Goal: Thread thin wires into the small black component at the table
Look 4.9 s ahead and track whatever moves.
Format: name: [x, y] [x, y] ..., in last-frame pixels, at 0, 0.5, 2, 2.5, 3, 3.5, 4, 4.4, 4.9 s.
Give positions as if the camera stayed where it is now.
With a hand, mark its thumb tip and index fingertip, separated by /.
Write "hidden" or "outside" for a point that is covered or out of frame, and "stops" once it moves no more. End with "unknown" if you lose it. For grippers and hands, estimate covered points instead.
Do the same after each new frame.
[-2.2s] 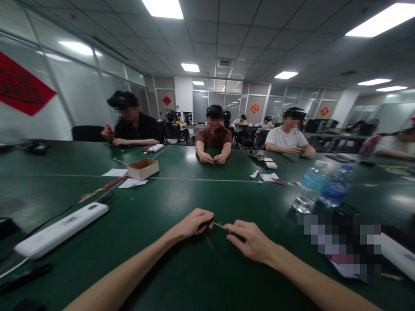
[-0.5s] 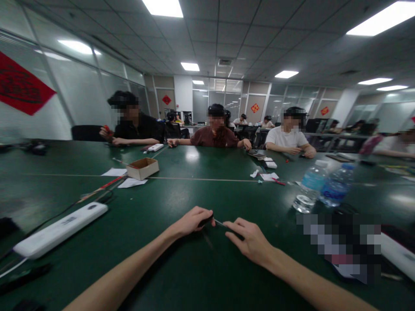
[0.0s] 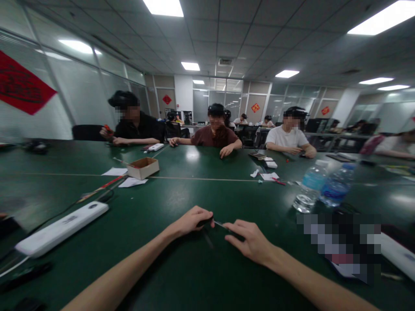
black-handled screwdriver: [230, 230] [231, 227] [223, 254] [231, 227] [231, 227] [230, 232] [230, 234] [230, 229] [231, 229]
right hand: [229, 239]/[222, 228] [230, 232]/[225, 224] [227, 257]/[219, 249] [230, 231]/[226, 225] [230, 232]/[225, 226] [229, 236]/[224, 227] [227, 240]/[223, 232] [230, 233]/[225, 227] [229, 234]/[225, 225]

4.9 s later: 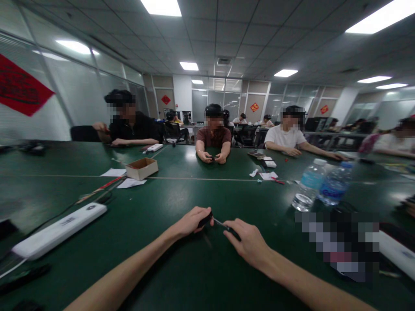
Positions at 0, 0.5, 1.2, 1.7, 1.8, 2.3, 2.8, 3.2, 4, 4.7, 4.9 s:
small black component: [205, 220] [206, 225] [208, 239] [205, 219] [205, 219] [207, 222] [205, 226] stops
black-handled screwdriver: [230, 229] [229, 230] [222, 246] [231, 229] [230, 228] [230, 229] [231, 233] stops
left hand: [211, 208]/[214, 225] [213, 212]/[213, 231] [221, 230]/[214, 250] [210, 206]/[216, 225] [210, 206]/[216, 224] [212, 208]/[216, 224] [214, 214]/[214, 232] stops
right hand: [228, 234]/[223, 225] [230, 237]/[223, 228] [228, 251]/[222, 246] [230, 233]/[226, 227] [230, 232]/[226, 225] [230, 233]/[225, 224] [230, 238]/[224, 230] stops

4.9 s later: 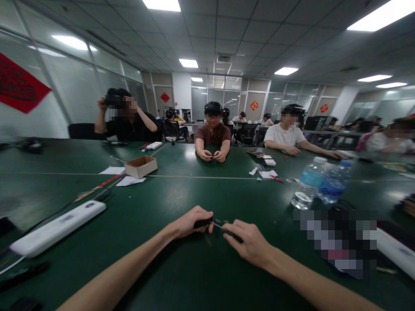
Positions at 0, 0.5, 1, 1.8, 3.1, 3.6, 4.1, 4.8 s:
left hand: [213, 211]/[212, 231] [214, 212]/[212, 233] [215, 212]/[215, 232] [208, 202]/[216, 221] [214, 214]/[211, 230] [215, 216]/[211, 232] [214, 214]/[212, 231] [214, 219]/[211, 236]

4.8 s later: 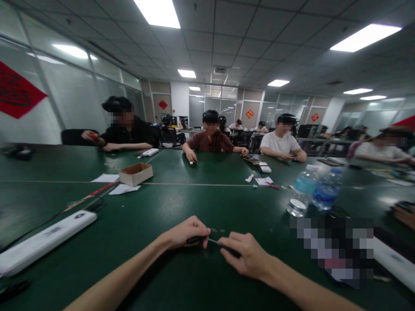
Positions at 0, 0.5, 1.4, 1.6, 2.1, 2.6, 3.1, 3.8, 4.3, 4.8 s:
small black component: [196, 239] [202, 237] [202, 229] [202, 229] [202, 230] [207, 230] [204, 232] [201, 237] stops
black-handled screwdriver: [226, 248] [224, 248] [228, 236] [228, 236] [227, 237] [228, 237] [228, 239] [229, 243] stops
left hand: [210, 228]/[207, 247] [212, 223]/[212, 243] [204, 210]/[213, 233] [206, 212]/[213, 233] [209, 214]/[213, 233] [212, 214]/[215, 230] [211, 216]/[214, 235] [211, 221]/[213, 242] [211, 222]/[213, 243] [211, 224]/[212, 246]
right hand: [226, 253]/[219, 247] [224, 253]/[217, 246] [226, 240]/[222, 234] [226, 240]/[223, 234] [226, 241]/[221, 234] [228, 239]/[222, 230] [228, 243]/[221, 235] [228, 248]/[222, 243] stops

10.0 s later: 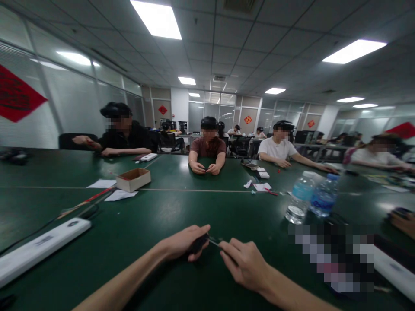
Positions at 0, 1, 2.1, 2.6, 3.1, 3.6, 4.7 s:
small black component: [198, 244] [201, 237] [200, 232] [200, 235] [201, 237] [201, 238] [199, 241]
black-handled screwdriver: [224, 251] [224, 251] [227, 242] [225, 254] [226, 253] [225, 251] [223, 247]
left hand: [208, 225]/[205, 249] [205, 220]/[210, 234] [203, 222]/[207, 232] [204, 222]/[208, 235] [207, 224]/[210, 238] [207, 224]/[211, 239] [208, 230]/[212, 243]
right hand: [226, 256]/[219, 248] [226, 257]/[219, 249] [227, 248]/[224, 245] [224, 258]/[220, 254] [225, 258]/[220, 253] [224, 256]/[220, 252] [224, 254]/[219, 245]

